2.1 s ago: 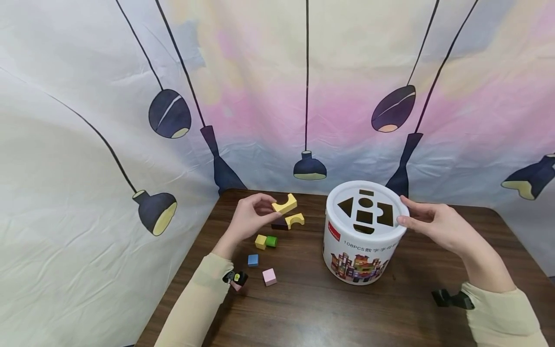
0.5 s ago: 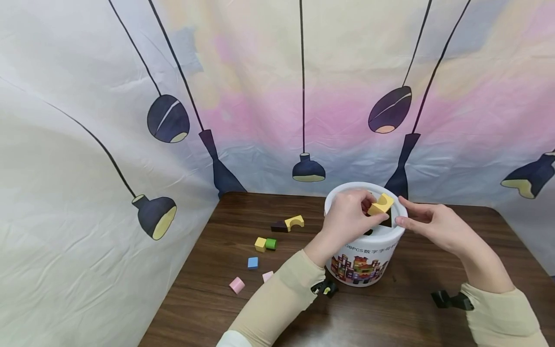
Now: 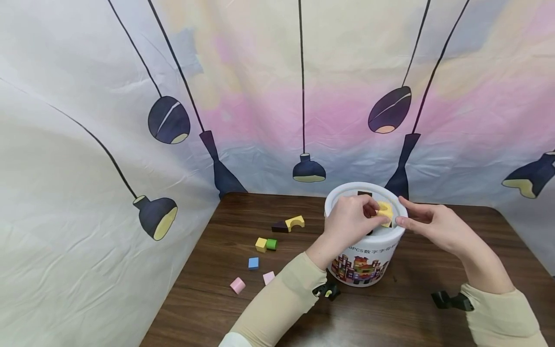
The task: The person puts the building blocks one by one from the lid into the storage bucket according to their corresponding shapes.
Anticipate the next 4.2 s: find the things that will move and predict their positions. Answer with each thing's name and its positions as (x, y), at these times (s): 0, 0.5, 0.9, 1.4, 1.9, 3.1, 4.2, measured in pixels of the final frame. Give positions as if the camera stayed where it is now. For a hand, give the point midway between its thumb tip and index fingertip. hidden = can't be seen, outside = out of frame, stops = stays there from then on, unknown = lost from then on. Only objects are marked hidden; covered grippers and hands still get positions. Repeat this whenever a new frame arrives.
left hand: (378, 215) (376, 216) (376, 215) (355, 207) (293, 210) (250, 240) (253, 243)

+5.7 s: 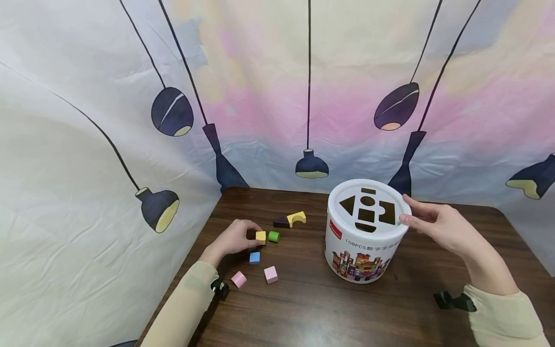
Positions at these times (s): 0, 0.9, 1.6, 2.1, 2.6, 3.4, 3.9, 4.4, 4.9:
yellow cube block: (261, 237) (300, 210) (348, 207) (364, 204) (365, 206) (367, 209) (367, 213) hidden hidden
left hand: (254, 240) (294, 213) (343, 210) (359, 207) (360, 207) (363, 210) (363, 214) (362, 213) (342, 210)

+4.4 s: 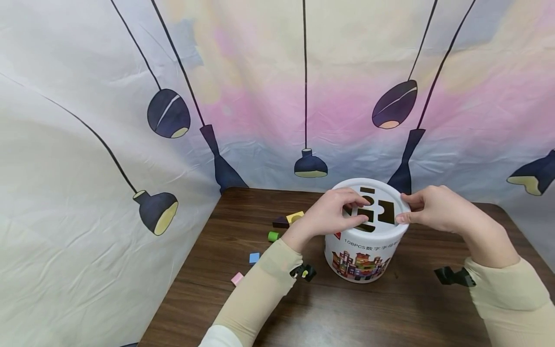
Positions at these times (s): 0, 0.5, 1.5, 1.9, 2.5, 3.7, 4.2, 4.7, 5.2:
pink cube block: (238, 279) (238, 279) (238, 279) (240, 278) (240, 278) (241, 264) (247, 251) (269, 233) (304, 224)
left hand: (362, 213) (341, 210) (239, 274) (235, 282) (234, 283) (235, 270) (242, 257) (266, 238) (300, 227)

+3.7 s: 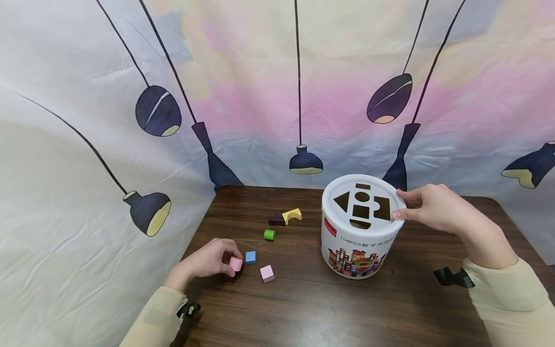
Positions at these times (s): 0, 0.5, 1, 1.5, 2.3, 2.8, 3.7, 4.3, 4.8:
pink cube block: (236, 264) (242, 251) (264, 233) (298, 223) (347, 215) (359, 219) (362, 222) hidden hidden
left hand: (231, 270) (238, 256) (261, 237) (295, 226) (344, 217) (357, 220) (360, 222) (356, 223) (355, 223)

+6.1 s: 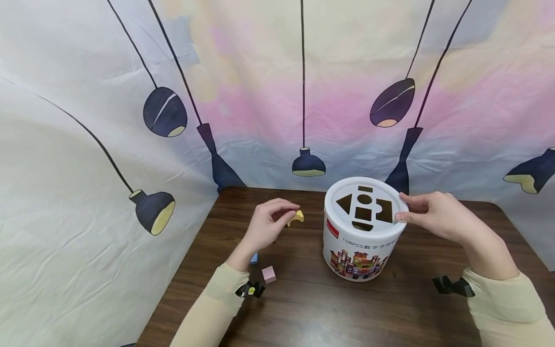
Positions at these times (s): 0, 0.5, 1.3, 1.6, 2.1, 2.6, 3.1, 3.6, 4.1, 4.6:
light pink cube block: (269, 275) (269, 275) (269, 275) (269, 275) (269, 275) (269, 275) (269, 274) (269, 274) (269, 273) (269, 255)
left hand: (292, 211) (263, 233) (263, 264) (264, 266) (265, 269) (264, 274) (263, 279) (262, 279) (263, 276) (263, 257)

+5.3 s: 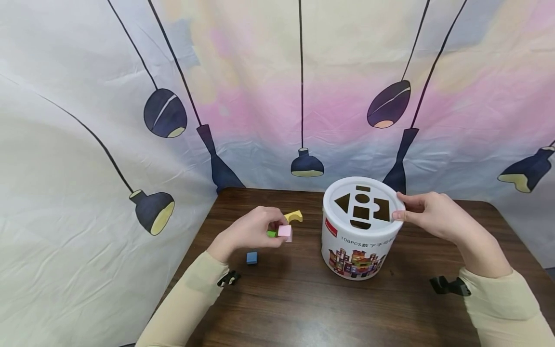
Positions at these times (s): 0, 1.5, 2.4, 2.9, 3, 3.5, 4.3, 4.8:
light pink cube block: (285, 233) (337, 208) (354, 203) (361, 210) (361, 210) hidden hidden hidden
left hand: (279, 236) (334, 212) (351, 207) (359, 211) (359, 212) (356, 211) (333, 208) (275, 220)

